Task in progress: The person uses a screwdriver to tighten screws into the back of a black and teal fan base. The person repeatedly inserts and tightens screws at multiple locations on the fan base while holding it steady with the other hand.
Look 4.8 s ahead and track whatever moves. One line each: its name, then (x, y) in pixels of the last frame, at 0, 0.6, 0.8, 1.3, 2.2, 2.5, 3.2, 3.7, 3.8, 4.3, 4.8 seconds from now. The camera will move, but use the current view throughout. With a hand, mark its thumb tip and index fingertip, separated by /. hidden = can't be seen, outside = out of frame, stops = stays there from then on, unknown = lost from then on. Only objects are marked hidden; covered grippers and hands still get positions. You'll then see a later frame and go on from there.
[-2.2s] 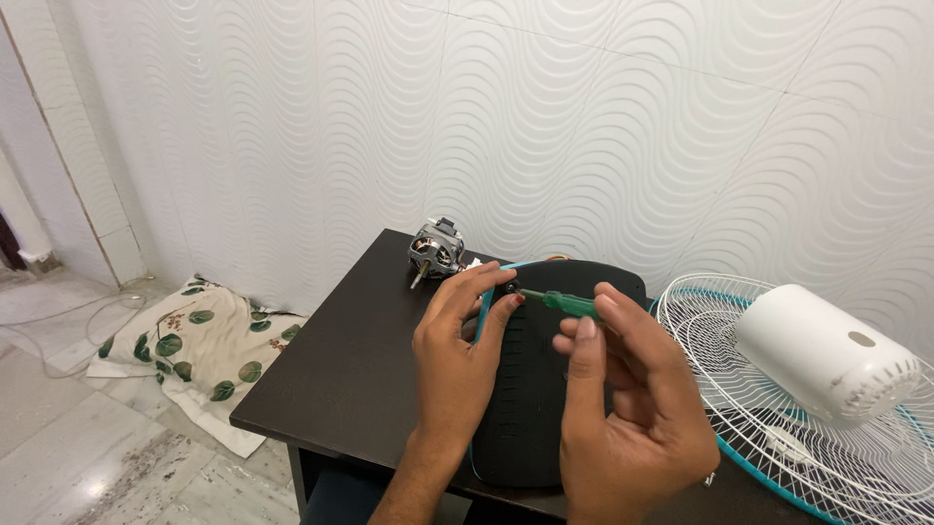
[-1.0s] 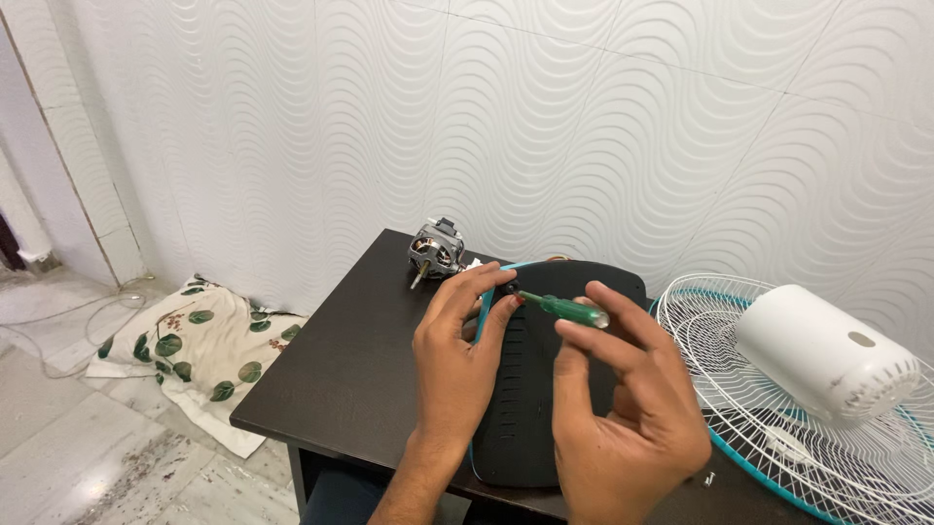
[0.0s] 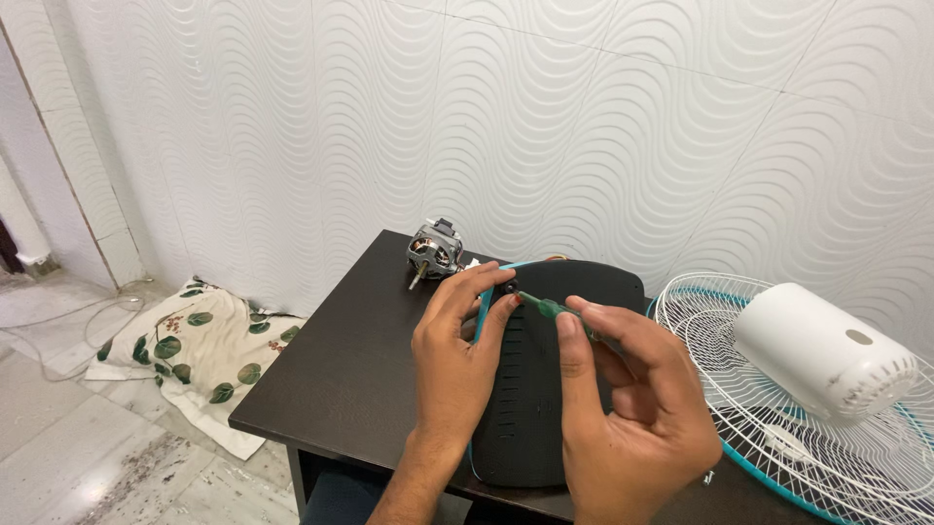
green-handled screwdriver: (552, 309) (559, 305) (561, 308) (544, 324) (543, 333) (543, 336) (547, 333) (547, 329) (545, 330) (542, 326) (557, 321)
right hand: (570, 326)/(594, 307) (586, 332)/(602, 308) (585, 336)/(589, 320) (563, 368)/(573, 346) (562, 382)/(573, 359) (562, 382)/(571, 364) (564, 371)/(579, 357) (563, 367)/(587, 353) (562, 368)/(584, 353) (553, 365)/(573, 339) (582, 357)/(599, 320)

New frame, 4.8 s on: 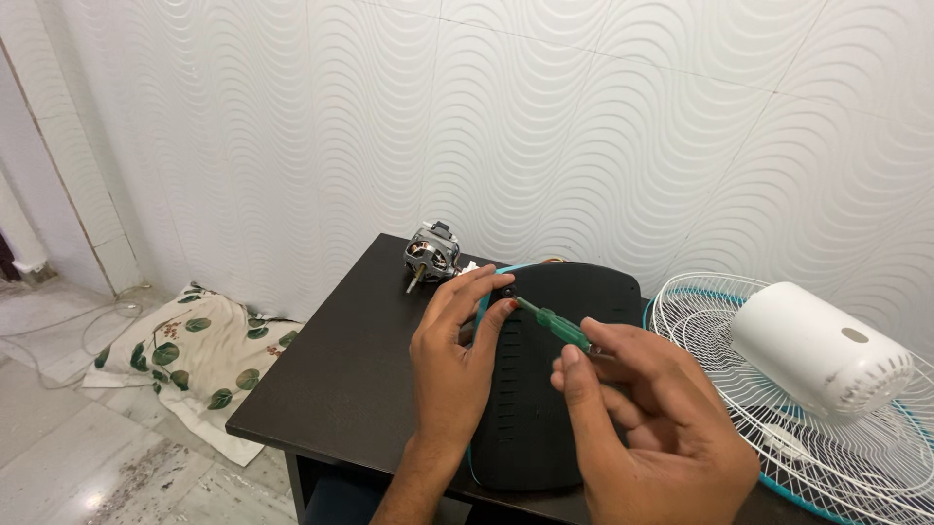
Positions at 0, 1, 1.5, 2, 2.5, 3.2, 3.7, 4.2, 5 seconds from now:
right hand: (578, 359)/(595, 321) (577, 356)/(604, 322) (572, 354)/(587, 332) (582, 346)/(592, 320) (588, 383)/(599, 362) (581, 398)/(589, 363) (581, 368)/(592, 337) (602, 350)/(621, 321) (596, 360)/(606, 328)

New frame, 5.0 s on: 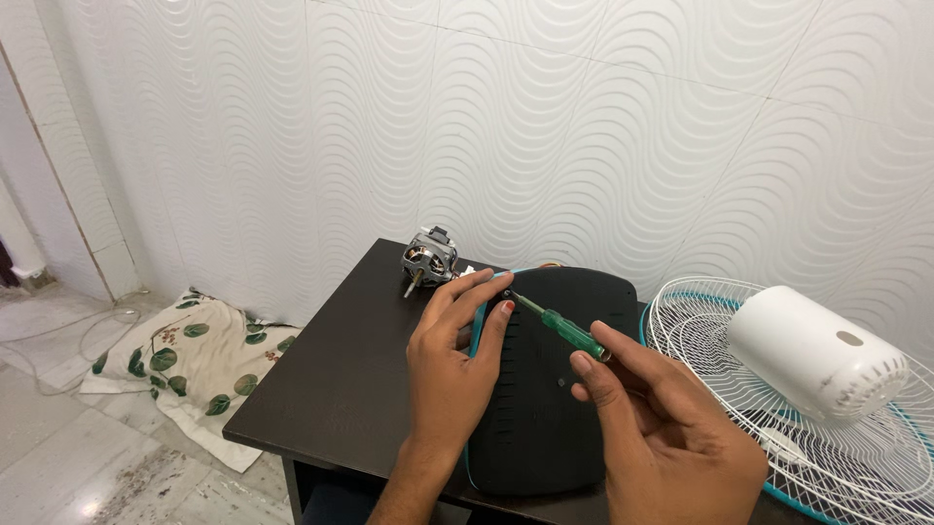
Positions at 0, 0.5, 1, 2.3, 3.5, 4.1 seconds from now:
right hand: (593, 362)/(603, 330) (593, 364)/(600, 334) (593, 361)/(601, 328) (588, 337)/(603, 301) (597, 341)/(615, 310) (588, 349)/(610, 318)

